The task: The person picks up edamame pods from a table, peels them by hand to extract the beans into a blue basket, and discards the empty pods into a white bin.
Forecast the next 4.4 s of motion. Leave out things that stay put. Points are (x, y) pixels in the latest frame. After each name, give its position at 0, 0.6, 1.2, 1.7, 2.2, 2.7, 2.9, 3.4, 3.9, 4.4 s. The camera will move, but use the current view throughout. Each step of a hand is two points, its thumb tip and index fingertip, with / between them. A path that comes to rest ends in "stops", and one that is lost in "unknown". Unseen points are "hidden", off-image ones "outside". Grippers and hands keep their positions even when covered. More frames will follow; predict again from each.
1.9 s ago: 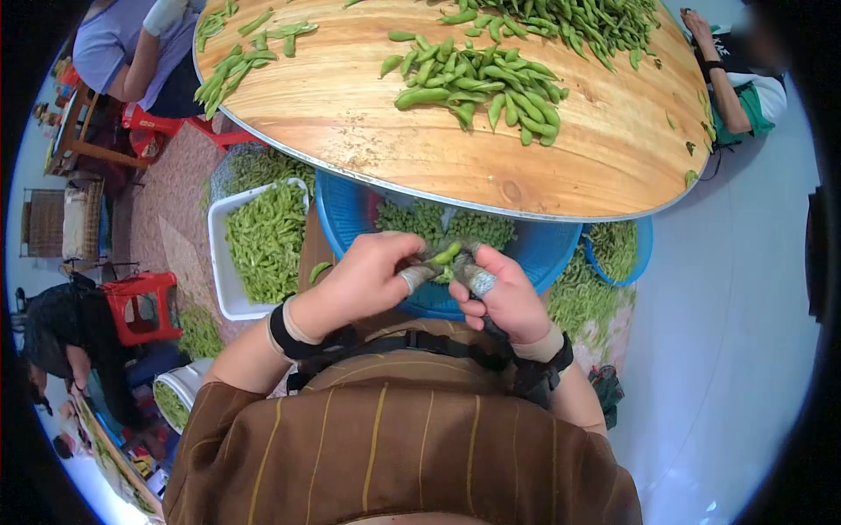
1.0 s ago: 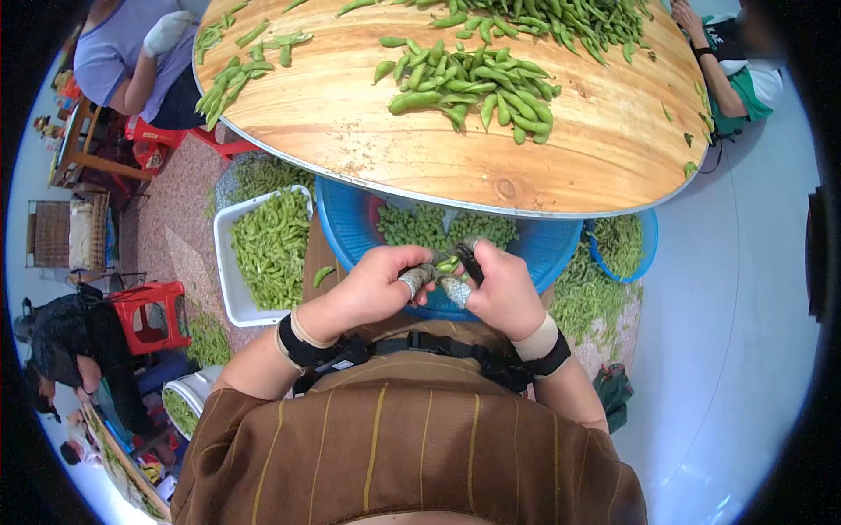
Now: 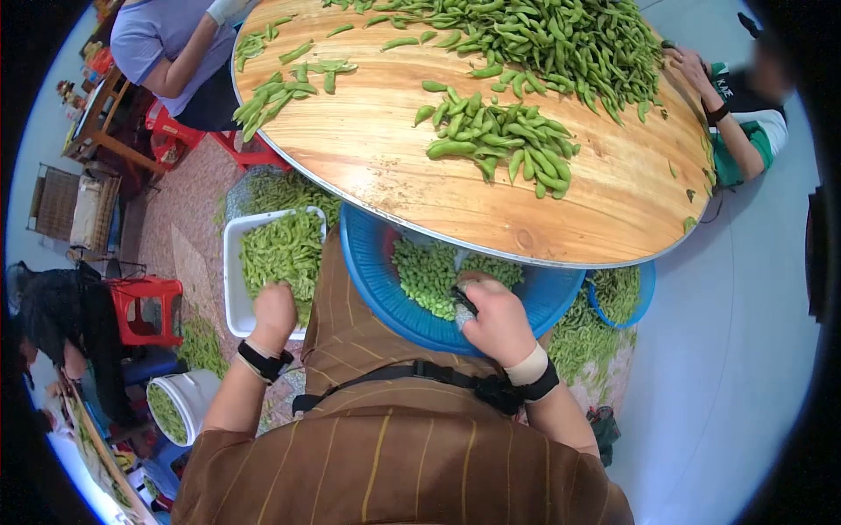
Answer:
plump green edamame pod: (451, 148) (464, 209) (478, 284) (471, 278) (475, 288) (468, 286) (473, 283) (465, 282) (462, 308) (461, 297)
left hand: (285, 298)/(286, 291) (420, 161)/(442, 132) (466, 314)/(469, 304) (453, 303)/(462, 288) (463, 311)/(464, 310) (463, 305)/(471, 284) (458, 305)/(466, 284) (455, 299)/(465, 286) (444, 324)/(447, 325) (443, 301)/(447, 314)
right hand: (468, 314)/(463, 297) (475, 324)/(477, 312) (489, 300)/(484, 291) (484, 316)/(475, 299) (487, 313)/(468, 288) (487, 293)/(478, 293) (471, 305)/(459, 294) (478, 322)/(467, 294) (477, 323)/(458, 301) (479, 314)/(461, 298)

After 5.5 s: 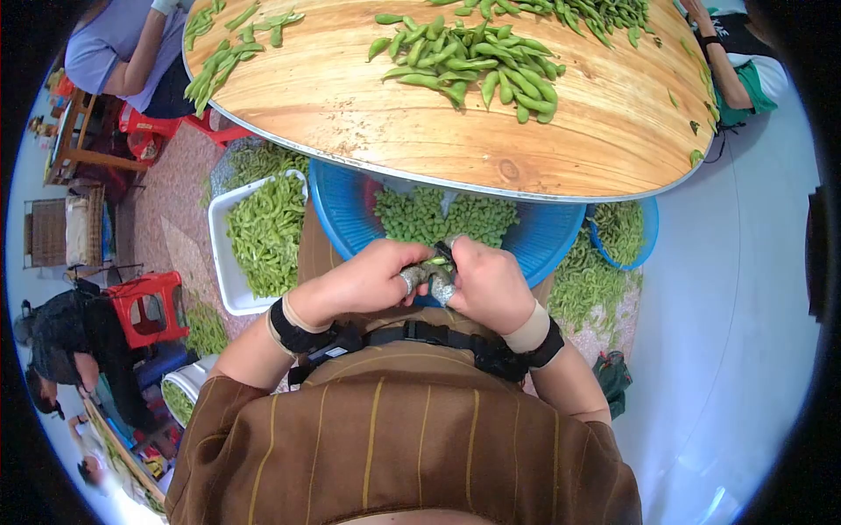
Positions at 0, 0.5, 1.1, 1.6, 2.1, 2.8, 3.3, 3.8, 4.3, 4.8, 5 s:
plump green edamame pod: (438, 261) (445, 254) (446, 260) (444, 259) (352, 220) hidden hidden hidden hidden hidden hidden
green edamame pod: (455, 94) (455, 94) (455, 94) (455, 94) (455, 94) (463, 150) (468, 192) (469, 217) (448, 257) (438, 245) (449, 240)
left hand: (407, 278)/(435, 276) (425, 262)/(429, 271) (429, 273)/(434, 280) (427, 269)/(431, 261) (330, 241)/(331, 243) (428, 198)/(453, 145) (443, 213)/(462, 208) (449, 224)/(450, 207) (445, 230)/(455, 241) (431, 220)/(440, 226) (438, 219)/(445, 226)
right hand: (436, 279)/(457, 262) (465, 258)/(471, 243) (466, 261)/(467, 243) (463, 265)/(473, 246) (470, 245)/(473, 222) (486, 178)/(490, 152) (484, 236)/(477, 200) (490, 240)/(469, 214) (469, 253)/(469, 236) (481, 256)/(485, 231) (465, 262)/(469, 245)

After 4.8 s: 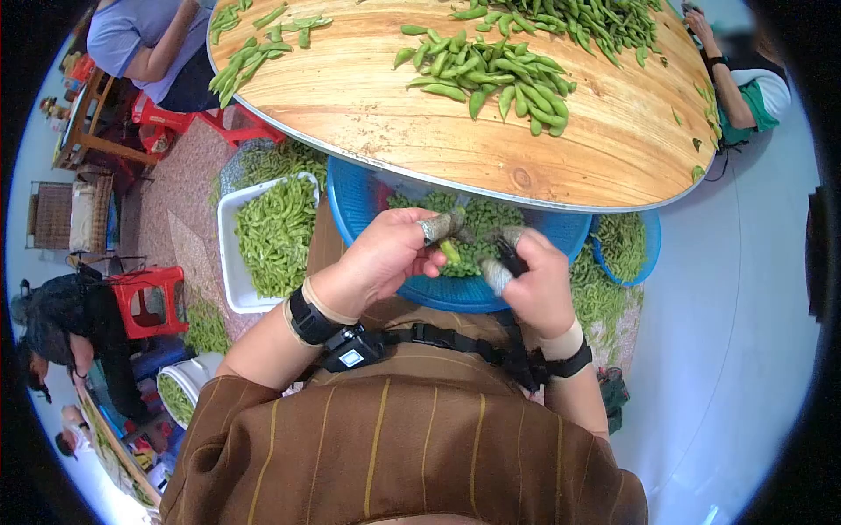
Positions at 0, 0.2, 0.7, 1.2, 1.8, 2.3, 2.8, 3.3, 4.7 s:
green edamame pod: (449, 249) (460, 244) (450, 232) (450, 227) (448, 238) (339, 236) hidden hidden hidden
green edamame pod: hidden hidden hidden hidden hidden hidden (535, 128) (512, 200) (471, 246)
left hand: (446, 223)/(454, 229) (453, 223)/(459, 230) (450, 243)/(452, 248) (444, 241)/(449, 239) (438, 244)/(448, 255) (335, 236)/(344, 246) (380, 230)/(396, 203) (491, 218)/(498, 200) (464, 251)/(458, 241)
right hand: (492, 260)/(497, 236) (477, 264)/(481, 248) (481, 272)/(473, 242) (479, 259)/(468, 231) (474, 275)/(458, 241) (516, 238)/(514, 212) (553, 157)/(558, 134) (534, 242)/(529, 203) (485, 270)/(466, 246)

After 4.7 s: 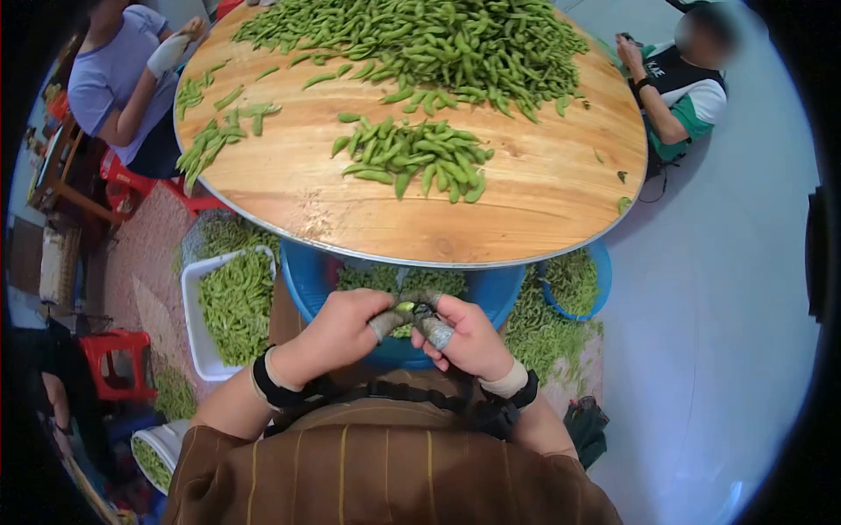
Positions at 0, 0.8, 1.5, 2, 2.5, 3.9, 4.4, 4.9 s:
green edamame pod: (405, 308) (397, 318) (394, 326) (390, 328) hidden hidden hidden hidden
green edamame pod: (474, 192) (474, 192) (474, 192) (474, 192) (474, 192) (408, 291) (413, 298) (413, 303)
left hand: (399, 313)/(394, 305) (377, 325)/(383, 325) (380, 313)/(382, 327) (377, 316)/(375, 332) (260, 324)/(253, 320) (402, 313)/(414, 310) (411, 322)/(420, 313) (413, 322)/(423, 313)
right hand: (420, 327)/(401, 309) (415, 313)/(420, 302) (403, 322)/(400, 311) (398, 326)/(402, 315) (476, 222)/(489, 214) (443, 324)/(428, 305) (439, 326)/(426, 298) (438, 331)/(428, 315)

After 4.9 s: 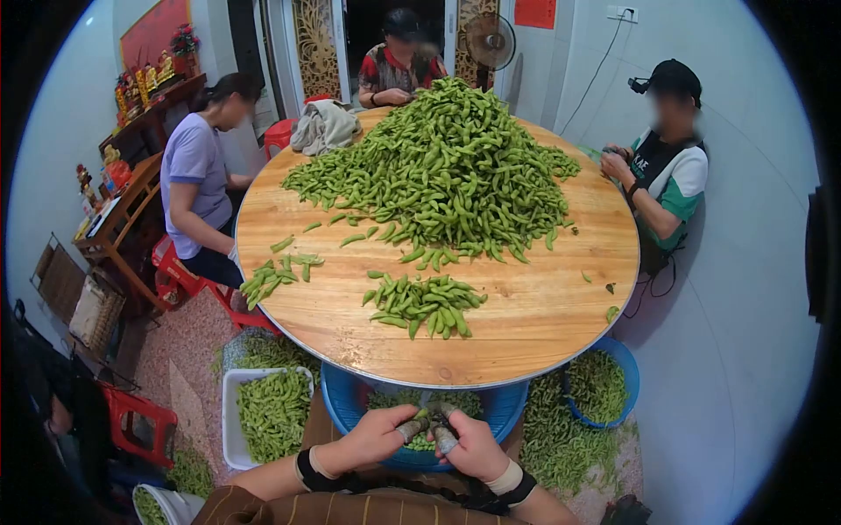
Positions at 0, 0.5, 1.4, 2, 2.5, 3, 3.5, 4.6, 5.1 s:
green edamame pod: (423, 415) (422, 420) (416, 422) (417, 433) (411, 431) (412, 422) (408, 418) (400, 412) hidden
left hand: (419, 426)/(428, 420) (414, 423)/(415, 416) (401, 418)/(407, 432) (396, 435)/(406, 437) (395, 426)/(403, 420) (395, 428)/(406, 400) (397, 420)/(412, 406) (387, 411)/(398, 406) (322, 399)/(321, 377)
right hand: (439, 434)/(432, 422) (436, 432)/(427, 435) (426, 431)/(416, 428) (436, 432)/(437, 420) (422, 429)/(426, 419) (413, 431)/(415, 428) (401, 431)/(405, 422) (429, 424)/(434, 416) (473, 328)/(478, 316)

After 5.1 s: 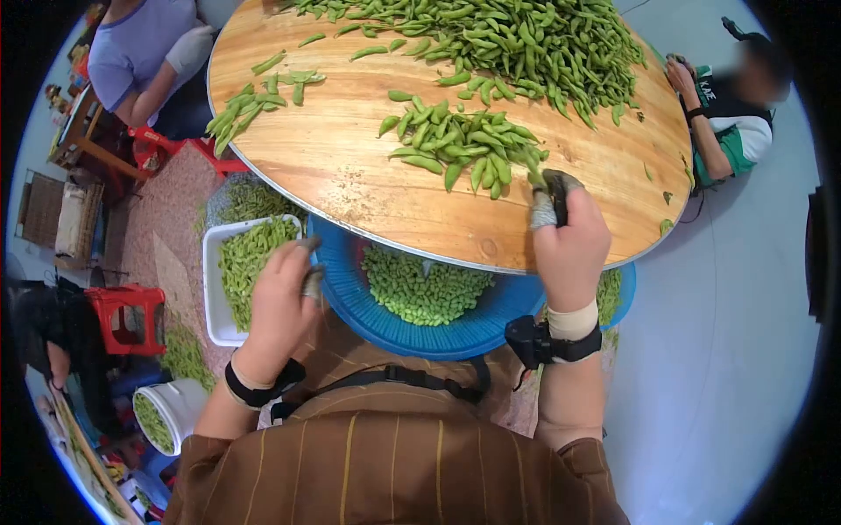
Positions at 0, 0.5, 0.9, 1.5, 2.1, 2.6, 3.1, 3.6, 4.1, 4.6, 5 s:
green edamame pod: (535, 176) (488, 275) (451, 284) (413, 316) (424, 306) (428, 323) (428, 294) (427, 287) (433, 296) hidden hidden
left hand: (314, 276)/(313, 244) (453, 291)/(479, 261) (448, 311)/(459, 307) (410, 331)/(411, 338) (413, 298)/(412, 328) (422, 340)/(417, 351) (426, 306)/(438, 285) (419, 302)/(425, 307) (410, 311)/(423, 296) (409, 289)/(414, 301) (262, 274)/(259, 242)
right hand: (543, 197)/(552, 182) (509, 291)/(504, 266) (472, 321)/(459, 303) (432, 334)/(415, 322) (440, 329)/(428, 327) (434, 327)/(440, 320) (444, 304)/(438, 301) (447, 321)/(449, 311) (447, 322)/(433, 305) (460, 329)/(461, 311) (548, 227)/(551, 203)

